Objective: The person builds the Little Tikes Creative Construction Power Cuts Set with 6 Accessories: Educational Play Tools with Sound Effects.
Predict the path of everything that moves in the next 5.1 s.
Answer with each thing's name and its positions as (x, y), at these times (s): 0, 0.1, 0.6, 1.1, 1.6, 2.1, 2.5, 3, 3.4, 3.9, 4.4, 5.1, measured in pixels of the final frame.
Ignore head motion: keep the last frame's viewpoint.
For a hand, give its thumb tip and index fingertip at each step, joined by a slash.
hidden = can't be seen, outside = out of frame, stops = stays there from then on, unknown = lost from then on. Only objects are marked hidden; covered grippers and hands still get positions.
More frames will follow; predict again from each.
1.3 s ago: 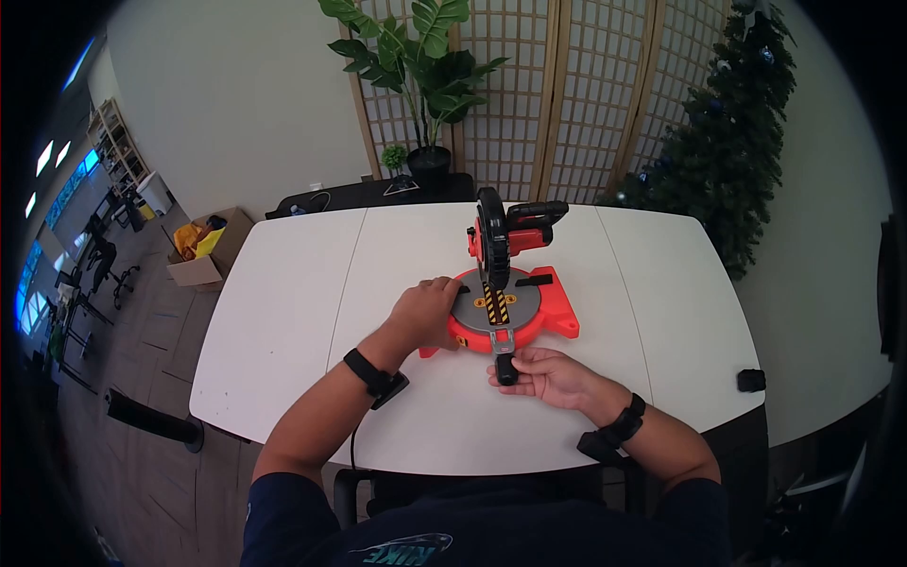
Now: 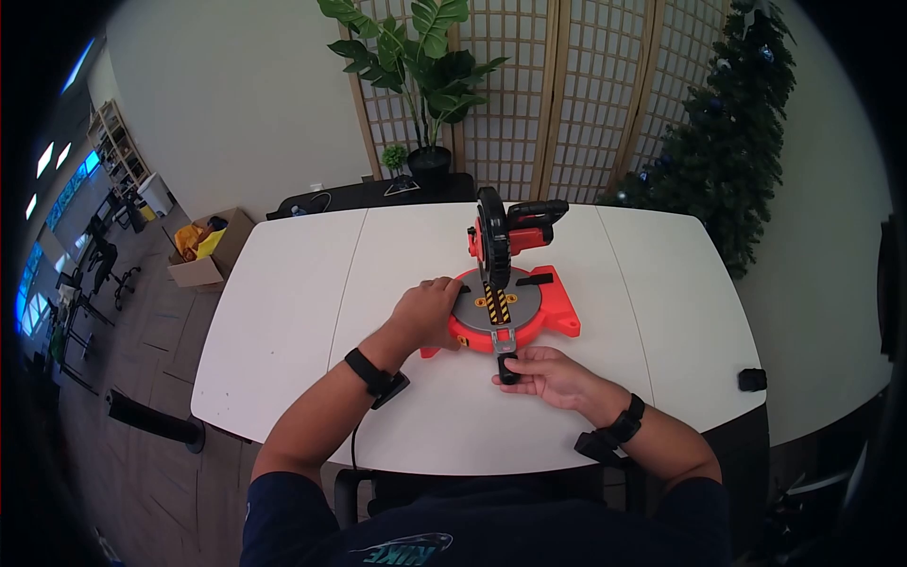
orange and black toy miter saw: (500, 285) (500, 285) (500, 285) (500, 285) (500, 285) (501, 288) (500, 295) (498, 302) (492, 312) (498, 314) (501, 318) (501, 325)
black screw knob: (507, 369) (508, 370) (508, 368) (508, 370) (508, 369) (506, 372) (499, 382) (498, 388) (489, 397) (495, 398) (500, 401) (498, 409)
left hand: (454, 341)/(457, 284) (453, 342)/(457, 284) (453, 341)/(457, 285) (453, 341)/(457, 284) (453, 341)/(457, 285) (452, 341)/(457, 285) (447, 342)/(458, 289) (448, 349)/(447, 282) (442, 356)/(447, 285) (446, 358)/(449, 289) (447, 360)/(450, 290) (446, 367)/(447, 296)
right hand: (509, 355)/(500, 358) (511, 355)/(501, 359) (510, 355)/(499, 360) (513, 354)/(503, 358) (547, 325)/(552, 321) (552, 305)/(564, 289) (549, 315)/(552, 292) (549, 324)/(551, 297) (551, 351)/(561, 300) (548, 355)/(560, 302) (551, 351)/(563, 306) (551, 362)/(546, 305)

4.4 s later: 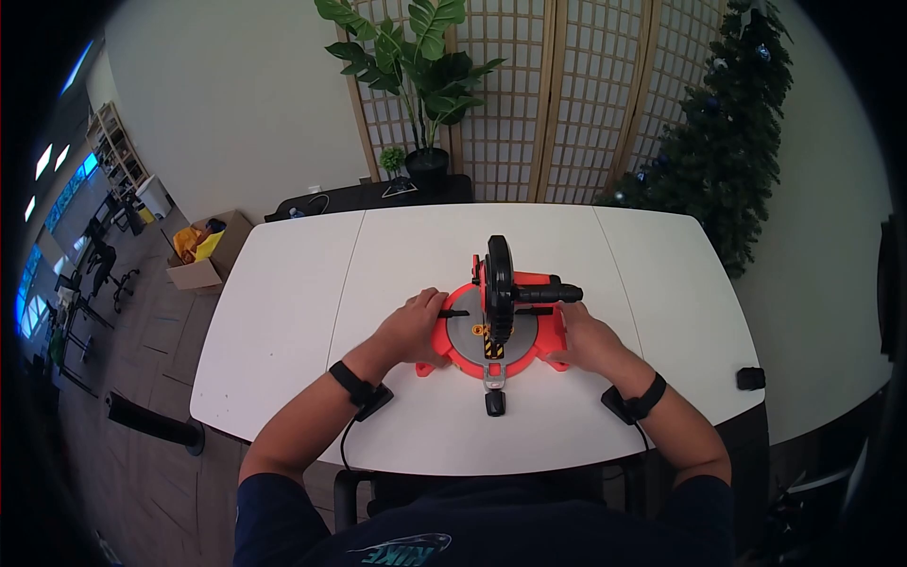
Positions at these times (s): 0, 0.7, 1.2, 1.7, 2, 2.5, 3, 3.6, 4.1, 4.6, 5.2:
black rectangular plastic piece: (750, 378) (750, 378) (750, 378) (750, 378) (750, 378) (750, 378) (747, 381) (750, 378) (756, 359) (718, 286) (646, 263)
left hand: (443, 363)/(445, 293) (441, 370)/(443, 299) (445, 375)/(445, 302) (432, 367)/(424, 299) (383, 343)/(375, 305) (290, 341)/(281, 325) (248, 375)/(239, 361) (233, 398)/(221, 385) (232, 395)/(221, 381) (249, 346)/(241, 333) (313, 306)/(287, 295)
right hand: (547, 354)/(559, 309) (547, 365)/(542, 307) (546, 369)/(541, 303) (552, 364)/(553, 309) (609, 328)/(614, 309) (700, 320)/(706, 317) (752, 367)/(753, 348) (754, 396)/(762, 367) (753, 376)/(769, 356) (720, 311)/(732, 278) (650, 299)/(663, 235)

